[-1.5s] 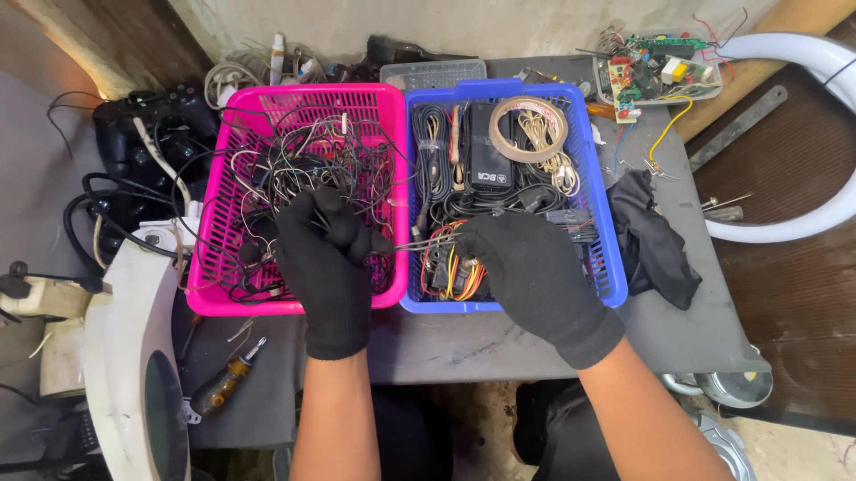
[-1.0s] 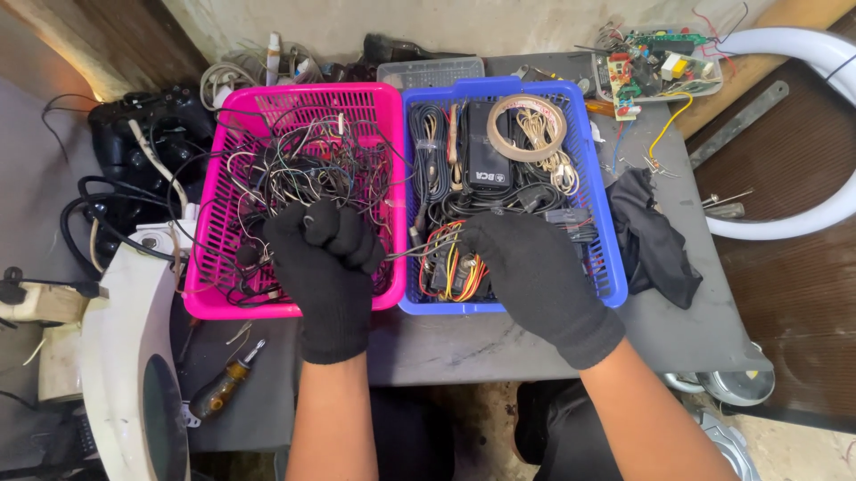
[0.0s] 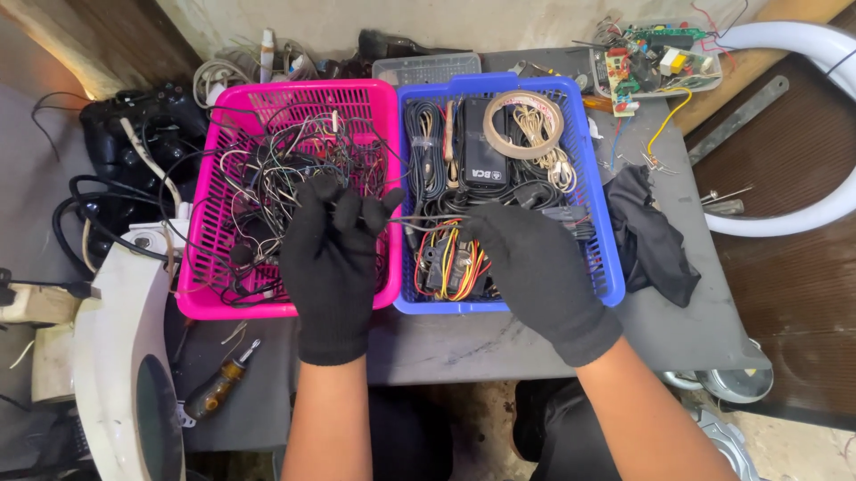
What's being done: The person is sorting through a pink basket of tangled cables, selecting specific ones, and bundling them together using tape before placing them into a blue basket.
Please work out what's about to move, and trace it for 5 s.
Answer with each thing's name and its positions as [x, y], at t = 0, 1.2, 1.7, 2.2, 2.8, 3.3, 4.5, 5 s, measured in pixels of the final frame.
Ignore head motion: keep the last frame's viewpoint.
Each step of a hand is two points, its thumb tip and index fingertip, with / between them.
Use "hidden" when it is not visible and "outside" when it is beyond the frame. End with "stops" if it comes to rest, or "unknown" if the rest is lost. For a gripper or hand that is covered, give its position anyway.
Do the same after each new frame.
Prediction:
grey cable: [417, 222] [430, 214] [364, 221] [421, 208] [447, 216] [469, 225] [482, 215] [484, 221]
left hand: [311, 191]/[339, 189] [413, 209]/[434, 233] [249, 214]/[283, 251] [316, 211]/[342, 244] [353, 201]/[387, 240] [395, 191]/[419, 239] [500, 215]/[491, 184] [490, 202]/[486, 203]
right hand: [475, 223]/[464, 220] [475, 219]/[470, 193] [472, 232]/[503, 145] [469, 225]/[445, 200] [491, 207]/[513, 142] [501, 204]/[531, 141] [522, 186]/[523, 147] [526, 181]/[521, 145]

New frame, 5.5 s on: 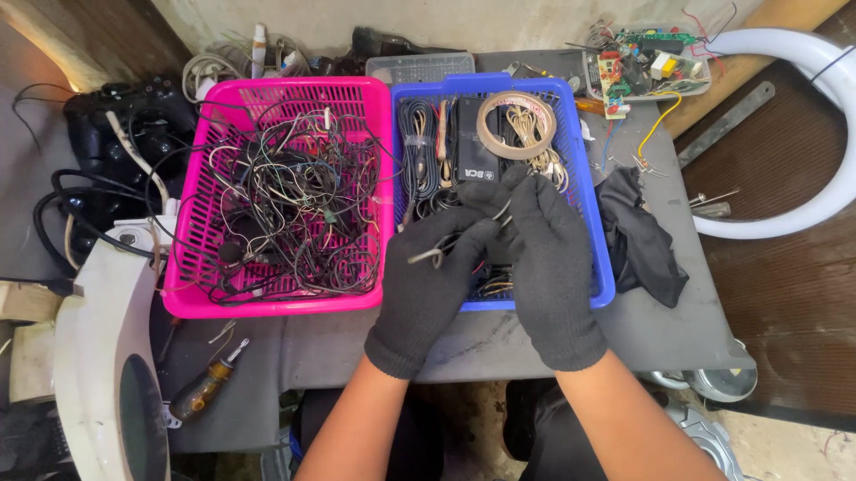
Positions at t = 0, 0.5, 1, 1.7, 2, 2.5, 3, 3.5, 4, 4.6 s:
grey cable: [461, 235] [460, 228] [418, 201] [420, 222] [420, 222] [412, 242] [458, 211] [474, 214] [461, 207] [471, 204]
left hand: [491, 214]/[485, 222] [441, 206]/[437, 229] [313, 194]/[333, 162] [346, 191]/[370, 180] [342, 191]/[352, 193] [342, 191]/[345, 206] [439, 210]/[444, 207] [463, 214]/[452, 198] [456, 209]/[441, 183] [460, 208]/[452, 179]
right hand: [518, 183]/[510, 168] [562, 172]/[539, 160] [533, 175]/[513, 168] [505, 187]/[485, 184] [511, 183]/[489, 176] [476, 204]/[462, 207] [482, 199]/[468, 196] [480, 204]/[471, 190] [450, 216]/[448, 190] [469, 204]/[451, 190]

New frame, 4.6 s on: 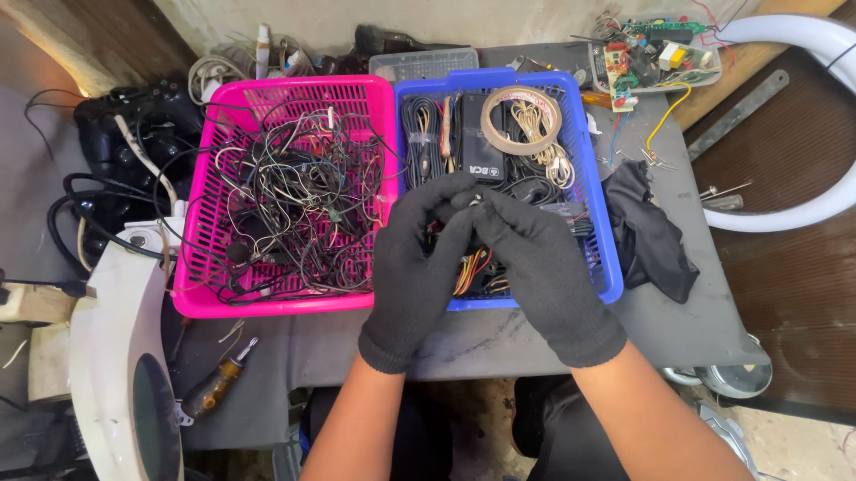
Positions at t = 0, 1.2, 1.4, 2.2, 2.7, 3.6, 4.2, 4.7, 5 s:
grey cable: [475, 203] [422, 217] [421, 224] [380, 224] [435, 190] [405, 222] [420, 216] [395, 227] [434, 213]
left hand: [464, 207]/[455, 178] [350, 191]/[343, 149] [339, 193]/[330, 149] [335, 202]/[345, 176] [358, 193]/[381, 154] [385, 209]/[436, 194] [381, 215]/[425, 169] [396, 215]/[419, 216] [404, 208]/[425, 171]
right hand: [473, 203]/[454, 188] [465, 200]/[445, 194] [454, 211]/[442, 211] [422, 246]/[400, 189] [441, 228]/[432, 234] [450, 247]/[436, 270] [458, 239]/[439, 261] [443, 253]/[433, 278] [465, 230]/[456, 263]

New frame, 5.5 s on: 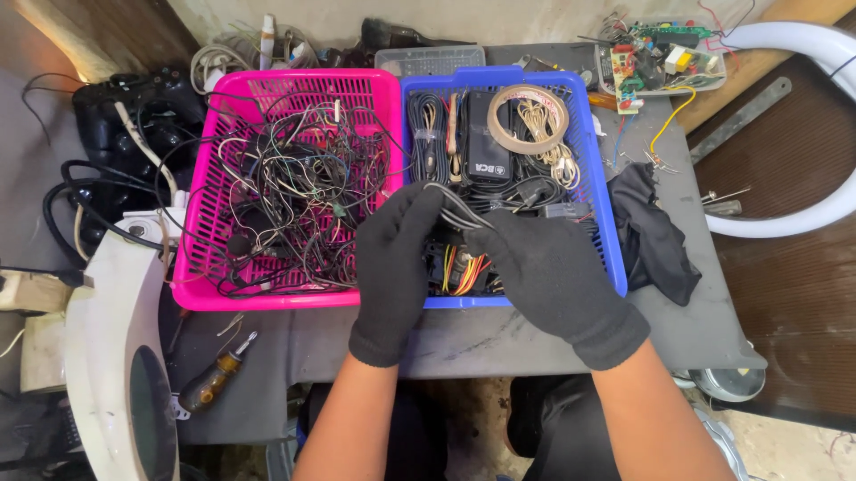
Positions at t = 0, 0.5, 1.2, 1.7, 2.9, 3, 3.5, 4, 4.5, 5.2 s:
grey cable: [459, 211] [438, 226] [435, 218] [428, 219] [449, 230] [447, 230] [485, 215] [471, 224] [425, 185] [421, 182]
roll of clear tape: [527, 120] [527, 120] [527, 120] [527, 120] [527, 120] [527, 120] [527, 120] [527, 120] [527, 120] [544, 125]
left hand: [435, 193]/[453, 198] [414, 202]/[430, 203] [419, 196]/[440, 201] [450, 220]/[440, 209] [437, 197]/[454, 196] [436, 198]/[452, 198] [448, 230]/[488, 186] [458, 248]/[470, 222] [421, 200]/[416, 198] [409, 192]/[409, 202]
right hand: [485, 233]/[478, 223] [461, 239]/[460, 234] [452, 242]/[444, 234] [460, 241]/[458, 250] [469, 239]/[462, 225] [470, 243]/[456, 225] [503, 217]/[488, 201] [477, 224]/[474, 223] [571, 153]/[575, 118] [530, 151]/[544, 135]

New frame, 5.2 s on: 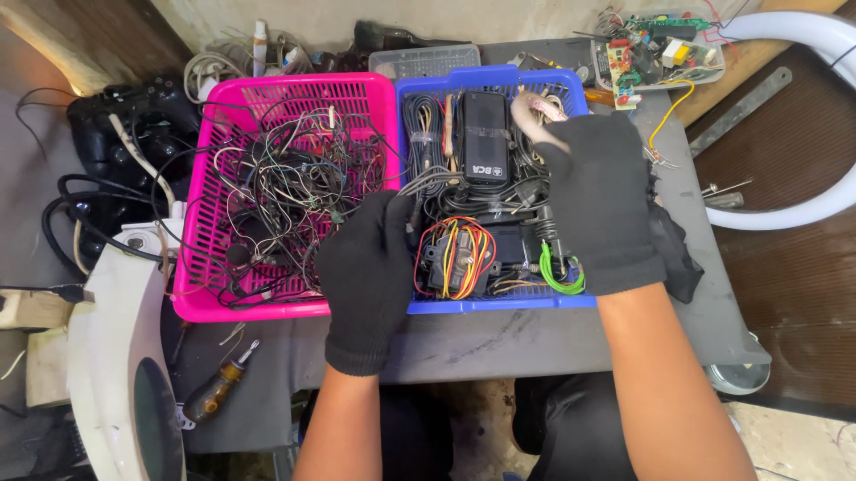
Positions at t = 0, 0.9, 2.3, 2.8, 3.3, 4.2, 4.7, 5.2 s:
grey cable: [417, 187] [396, 175] [446, 185] [441, 195] [424, 195] [421, 196] [418, 185] [408, 179]
roll of clear tape: [540, 123] [465, 200] [471, 224] [464, 231] [456, 234] [460, 230] [458, 222] [471, 217]
left hand: [405, 197]/[406, 207] [380, 199]/[401, 207] [437, 224]/[436, 183] [430, 222]/[430, 188] [414, 214]/[421, 208] [401, 214]/[413, 212] [403, 207]/[415, 190] [400, 202]/[413, 191]
right hand: [527, 150]/[541, 133] [460, 248]/[478, 221] [464, 238]/[468, 212] [451, 241]/[458, 212] [442, 248]/[443, 215] [432, 221]/[424, 206] [434, 213]/[429, 212] [462, 206]/[458, 199]

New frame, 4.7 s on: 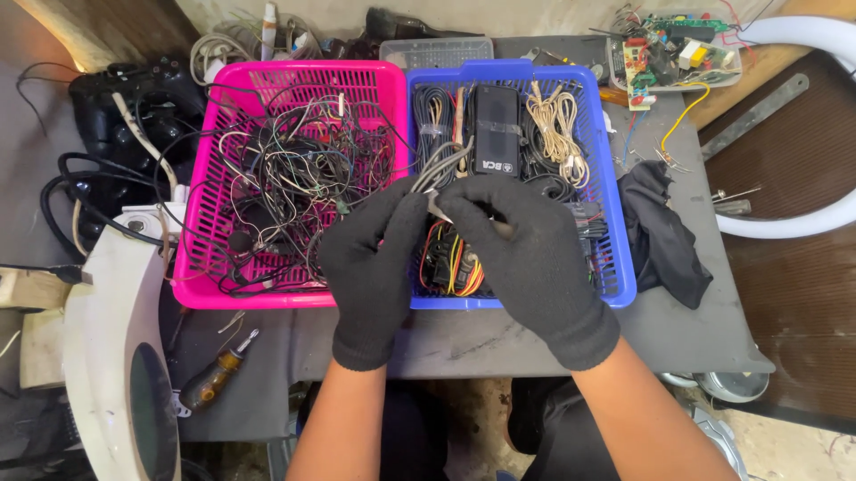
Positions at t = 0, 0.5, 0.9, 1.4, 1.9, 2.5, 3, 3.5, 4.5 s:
grey cable: [431, 178] [420, 171] [443, 175] [455, 176] [440, 177] [446, 177] [453, 181] [455, 181] [428, 175]
roll of clear tape: [471, 216] [484, 212] [480, 217] [476, 215] [470, 212] [479, 223] [490, 221] [487, 222] [458, 226]
left hand: [414, 200]/[427, 182] [411, 194]/[425, 184] [428, 203]/[427, 176] [437, 208]/[439, 177] [420, 202]/[425, 173] [433, 201]/[432, 175] [440, 205]/[442, 185] [438, 204]/[445, 187] [403, 196]/[407, 229]
right hand: [447, 207]/[440, 205] [475, 200]/[471, 193] [467, 202]/[462, 198] [467, 201]/[463, 196] [456, 197]/[452, 200] [471, 203]/[461, 192] [476, 198]/[472, 194] [468, 201]/[465, 198] [462, 222]/[441, 201]

